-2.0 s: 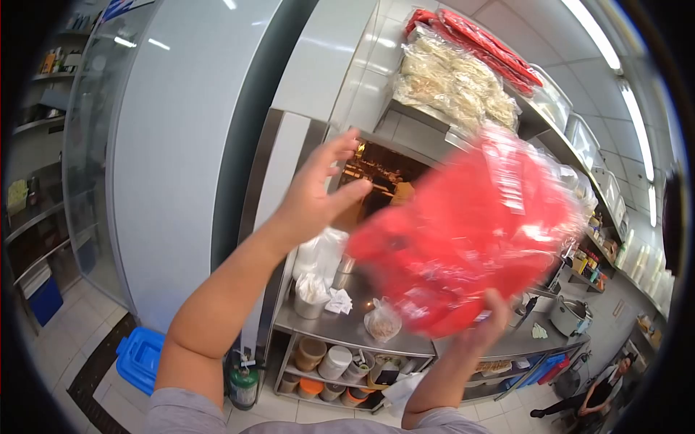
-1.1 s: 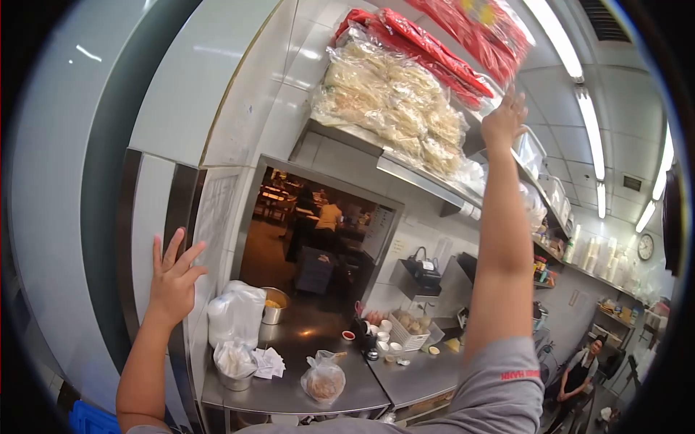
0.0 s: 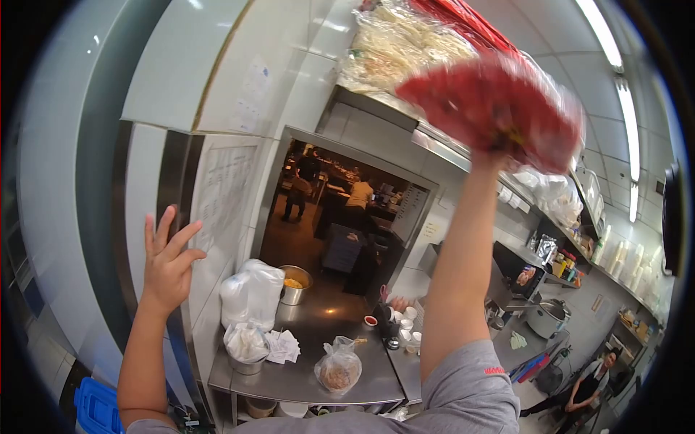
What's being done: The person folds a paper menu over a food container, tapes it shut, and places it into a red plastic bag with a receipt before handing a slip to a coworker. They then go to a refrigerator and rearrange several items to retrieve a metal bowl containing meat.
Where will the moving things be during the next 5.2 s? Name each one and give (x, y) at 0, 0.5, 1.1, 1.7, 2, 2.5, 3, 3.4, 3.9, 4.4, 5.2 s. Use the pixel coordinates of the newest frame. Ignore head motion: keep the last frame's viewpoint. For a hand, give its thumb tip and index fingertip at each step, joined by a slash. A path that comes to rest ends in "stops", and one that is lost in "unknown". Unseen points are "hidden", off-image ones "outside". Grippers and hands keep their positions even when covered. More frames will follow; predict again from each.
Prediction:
red pack of plastic bags: (494, 109) (496, 198) (558, 225) hidden outside (467, 13) (467, 13) hidden hidden hidden hidden
left hand: (182, 254)/(195, 257) (321, 301)/(292, 221) (328, 132)/(325, 104) (239, 166)/(252, 153) (238, 170)/(251, 160) (237, 167)/(247, 157) (236, 175)/(245, 165) (256, 363)/(267, 352) unknown
right hand: (514, 128)/(500, 115) (526, 196)/(556, 164) (610, 259)/(610, 242) unknown

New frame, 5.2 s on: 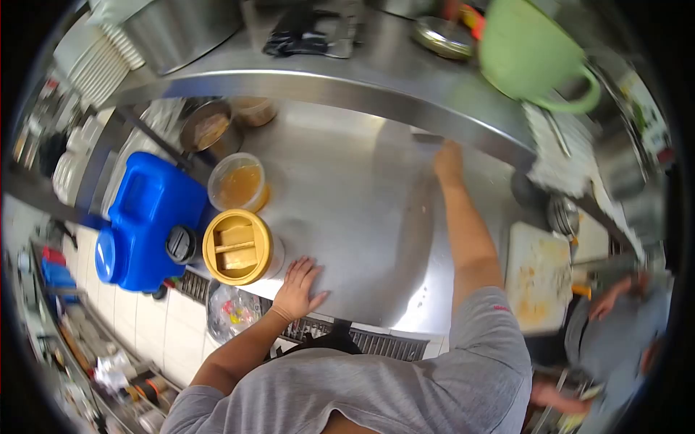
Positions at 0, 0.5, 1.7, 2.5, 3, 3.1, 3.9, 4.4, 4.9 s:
white takeout box of noodles: (429, 135) (409, 133) (361, 294) outside (108, 390) (98, 387) (66, 364) (67, 372) (65, 375)
left hand: (324, 290)/(319, 265) (322, 288)/(315, 266) (347, 296)/(342, 279) outside/(186, 427) (125, 419)/(118, 407) (114, 414)/(108, 404) (74, 382)/(72, 377) (78, 379)/(77, 377) (71, 379)/(75, 380)
right hand: (442, 146)/(445, 140) (415, 149)/(415, 150) (406, 234)/(408, 232) (213, 414)/(212, 408) (101, 374)/(102, 374) (89, 369)/(90, 369) (59, 349)/(60, 349) (62, 358)/(63, 359) (61, 362)/(63, 362)

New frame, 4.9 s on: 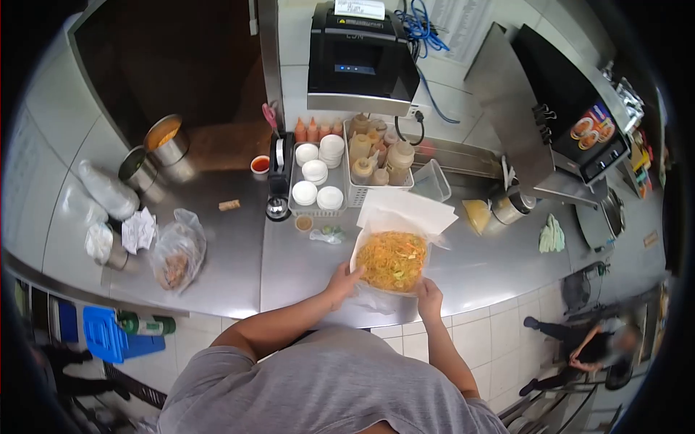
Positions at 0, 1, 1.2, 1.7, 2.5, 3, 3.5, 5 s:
white takeout box of noodles: (392, 255) (403, 266) (401, 272) (405, 266) (395, 272) (393, 271) (405, 266) (398, 267)
wooden clothespin: hidden (440, 239) (436, 245) (453, 231) (453, 255) stops
left hand: (361, 266)/(356, 264) (358, 222)/(352, 222) (352, 266)/(357, 260) (347, 279)/(358, 256) (367, 288)/(367, 283) (364, 276)/(363, 262) (377, 255)/(379, 241) (366, 267)/(364, 268)
right hand: (422, 280)/(420, 277) (456, 226)/(455, 225) (450, 264)/(449, 260) (457, 241)/(457, 234) (437, 286)/(435, 283) (429, 287)/(430, 284) (441, 243)/(442, 230) (436, 259)/(438, 254)

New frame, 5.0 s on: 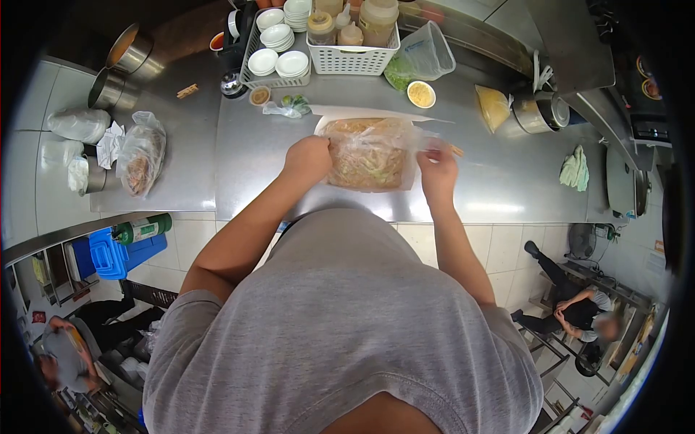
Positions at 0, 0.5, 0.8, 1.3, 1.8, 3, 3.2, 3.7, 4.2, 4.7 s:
left hand: (325, 148)/(324, 149) (337, 155)/(339, 141) (333, 144)/(343, 140) (333, 144)/(343, 140) (305, 77)/(307, 59) (351, 153)/(313, 126) (347, 155)/(318, 125) (349, 149)/(308, 130) (329, 148)/(306, 130) (322, 156)/(320, 148)
right hand: (420, 149)/(426, 143) (403, 172)/(399, 167) (428, 143)/(434, 132) (408, 161)/(407, 159) (403, 158)/(398, 139) (390, 153)/(407, 143) (390, 155)/(394, 148) (401, 146)/(405, 136) stops

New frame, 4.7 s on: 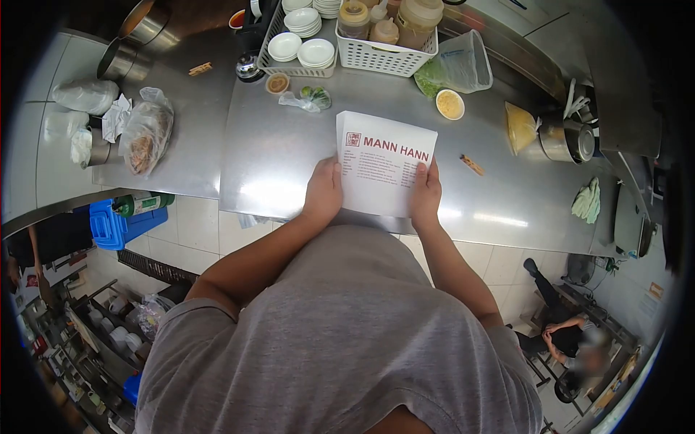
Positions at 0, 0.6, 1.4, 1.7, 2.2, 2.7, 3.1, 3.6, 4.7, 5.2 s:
white takeout box of noodles: (386, 165) (388, 164) (385, 167) (386, 159) (381, 161) (391, 199) (395, 149) (387, 169) (368, 153) (368, 153)
left hand: (338, 160)/(337, 149) (350, 136)/(344, 140) (342, 204)/(346, 180) (340, 199)/(348, 189) (374, 195)/(403, 180) (382, 190)/(397, 175) (377, 189)/(390, 183) (373, 186)/(395, 168) (278, 50)/(273, 29) (252, 7)/(254, 17)
right hand: (423, 161)/(428, 149) (424, 157)/(423, 163) (411, 209)/(418, 184) (414, 210)/(418, 200) (339, 133)/(339, 122) (252, 14)/(256, 18) (237, 35)/(244, 36) (386, 169)/(392, 155) (370, 233)/(383, 239) (259, 114)/(267, 113)

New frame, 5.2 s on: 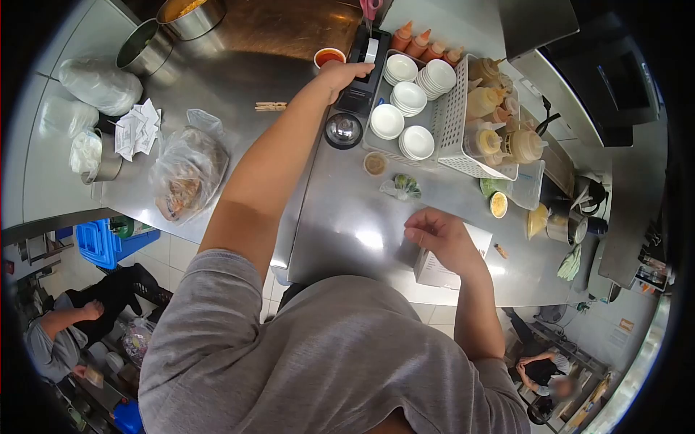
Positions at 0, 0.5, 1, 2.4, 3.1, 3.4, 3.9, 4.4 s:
strip of clear tape: hidden hidden hidden hidden hidden hidden (364, 76) (360, 97)
left hand: (372, 65)/(363, 75) (350, 120)/(348, 124) (345, 138)/(341, 142) (423, 243)/(417, 235) (435, 254)/(437, 245) (430, 263)/(434, 245) (359, 58)/(353, 68) (361, 97)/(362, 103)
right hand: (409, 231)/(410, 228) (389, 166)/(387, 170) (353, 97)/(366, 106) (463, 251)/(502, 250) (459, 249)/(489, 249) stops

